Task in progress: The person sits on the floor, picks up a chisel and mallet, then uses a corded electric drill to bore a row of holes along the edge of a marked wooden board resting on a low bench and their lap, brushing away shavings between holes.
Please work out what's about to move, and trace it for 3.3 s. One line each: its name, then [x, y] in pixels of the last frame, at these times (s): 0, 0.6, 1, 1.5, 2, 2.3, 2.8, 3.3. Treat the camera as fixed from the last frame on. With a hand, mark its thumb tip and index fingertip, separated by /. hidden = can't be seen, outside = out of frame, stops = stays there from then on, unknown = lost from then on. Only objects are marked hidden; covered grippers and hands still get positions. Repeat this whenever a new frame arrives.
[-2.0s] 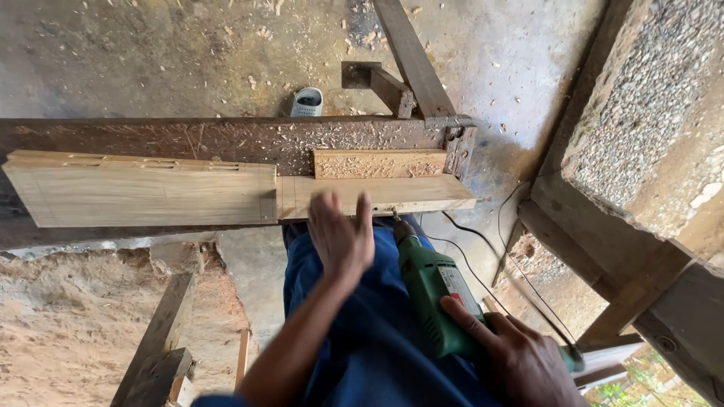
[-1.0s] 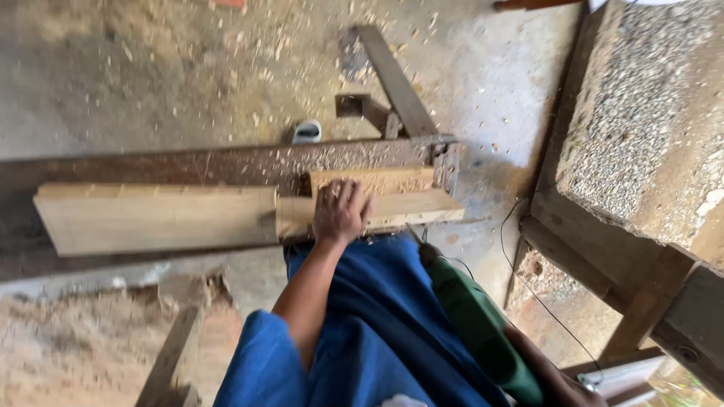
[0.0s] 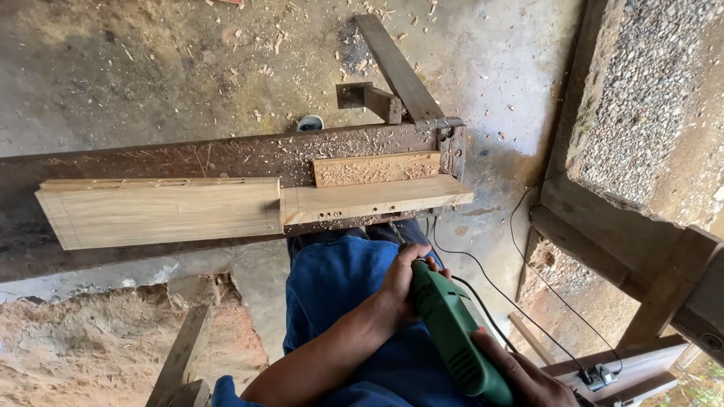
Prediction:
green corded electric drill: [450, 324] [448, 321] [444, 316] [445, 314] [444, 315] [445, 314] [440, 309] [438, 306]
right hand: outside/[493, 352] [493, 385]/[470, 322] [491, 377]/[468, 314] [486, 375]/[466, 312] [488, 378]/[466, 312] [489, 372]/[461, 304] [485, 366]/[452, 300] [476, 361]/[449, 301]

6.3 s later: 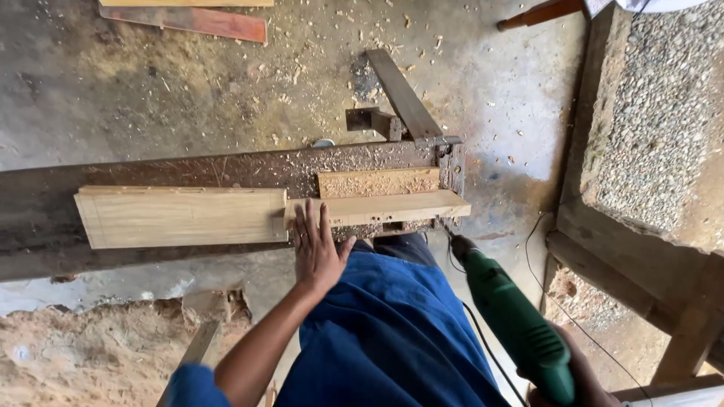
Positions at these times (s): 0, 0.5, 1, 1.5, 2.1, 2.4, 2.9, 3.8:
green corded electric drill: [511, 317] [444, 329] [444, 324] [438, 316] [439, 317] [440, 318] [436, 312] [430, 310]
left hand: [366, 241]/[337, 206] [422, 251]/[426, 266] [421, 251]/[424, 266] [418, 245]/[423, 261] [417, 245]/[422, 260] [416, 246]/[422, 259] [417, 257]/[425, 260] [412, 259]/[422, 263]
right hand: outside/[544, 355] [481, 393]/[469, 333] [477, 392]/[468, 327] [473, 383]/[461, 318] [471, 383]/[459, 318] [474, 385]/[458, 320] [477, 385]/[451, 311] [473, 382]/[438, 305]

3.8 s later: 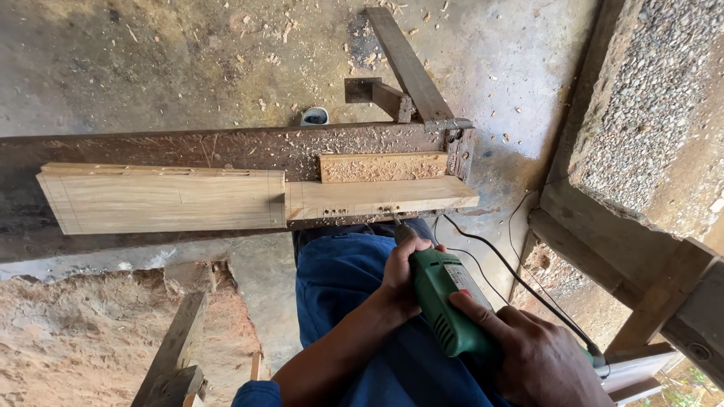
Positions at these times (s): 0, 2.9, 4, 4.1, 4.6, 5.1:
green corded electric drill: [446, 294] hidden [500, 205] [502, 204] stops
left hand: [425, 242]/[433, 245] [439, 108]/[436, 116] [464, 143]/[474, 165] stops

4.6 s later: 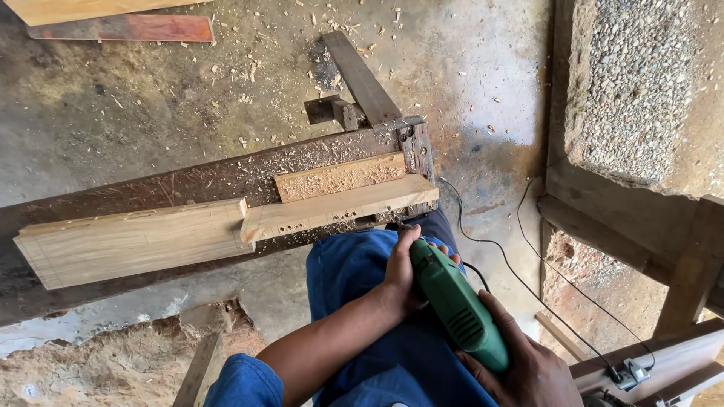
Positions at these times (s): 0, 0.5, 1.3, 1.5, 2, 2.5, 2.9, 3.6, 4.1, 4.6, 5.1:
green corded electric drill: [452, 300] [451, 297] [446, 290] [443, 290] [441, 287] [438, 287] [438, 285] [437, 292] [437, 288] [490, 289] [537, 291]
left hand: [417, 227]/[429, 246] [414, 225]/[427, 244] [423, 239]/[442, 250] [418, 240]/[439, 249] [414, 238]/[438, 246] [413, 238]/[437, 247] [414, 240]/[439, 248] [362, 193]/[346, 204] [361, 190]/[349, 201] [380, 198]/[363, 182] [452, 212]/[466, 232]
right hand: [460, 356]/[482, 286] [459, 352]/[479, 281] [467, 352]/[466, 273] [466, 349]/[462, 271] [463, 344]/[453, 267] [452, 341]/[441, 261] [450, 340]/[438, 261] [463, 344]/[463, 274] [475, 344]/[461, 276] unknown

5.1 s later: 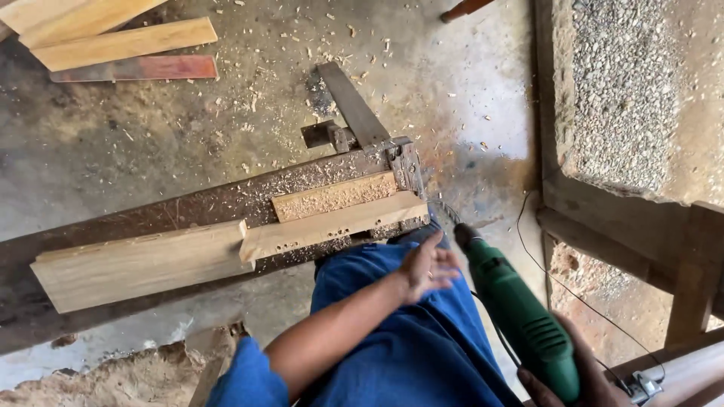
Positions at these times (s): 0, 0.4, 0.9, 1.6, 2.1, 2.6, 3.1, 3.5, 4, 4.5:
green corded electric drill: [520, 314] [467, 327] [467, 315] [467, 311] [466, 306] [466, 306] [465, 301] [463, 300] [460, 298] [459, 306]
left hand: [440, 234]/[454, 254] [446, 250]/[445, 266] [443, 247]/[441, 261] [443, 243]/[442, 258] [452, 256]/[457, 266] [448, 259]/[460, 269] [443, 256]/[452, 264] [442, 256]/[454, 263] [440, 255]/[455, 265] [445, 260]/[454, 272]
right hand: [529, 372]/[564, 319] [504, 385]/[510, 324] [495, 369]/[497, 306] [492, 365]/[497, 298] [493, 363]/[487, 294] [497, 363]/[482, 290] [497, 355]/[479, 284] [488, 353]/[470, 280] [482, 350]/[460, 278] [491, 363]/[467, 293]

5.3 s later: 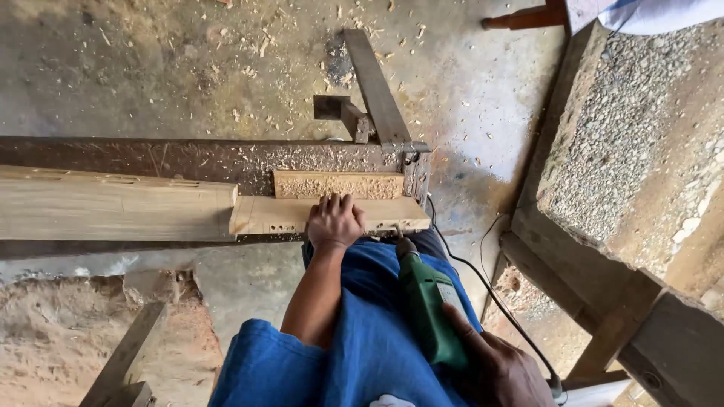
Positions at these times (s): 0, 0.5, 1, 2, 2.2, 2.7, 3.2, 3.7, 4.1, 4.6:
green corded electric drill: [433, 305] [501, 335] [507, 321] [453, 328] [452, 321] [452, 312] [455, 305] stops
left hand: [352, 204]/[347, 205] [362, 201]/[350, 197] [431, 230]/[442, 257] [438, 251]/[430, 265] [432, 244]/[428, 255] [430, 241]/[426, 251] [442, 246]/[444, 254] [441, 252]/[442, 259] [442, 255]/[446, 264] [444, 254]/[447, 263]
right hand: [464, 360]/[446, 300] [526, 385]/[535, 322] [529, 386]/[556, 330] [489, 389]/[470, 333] [477, 391]/[475, 315] [481, 386]/[477, 301] [476, 372]/[474, 287] [478, 369]/[472, 291] [479, 374]/[473, 291] [476, 370]/[470, 286]

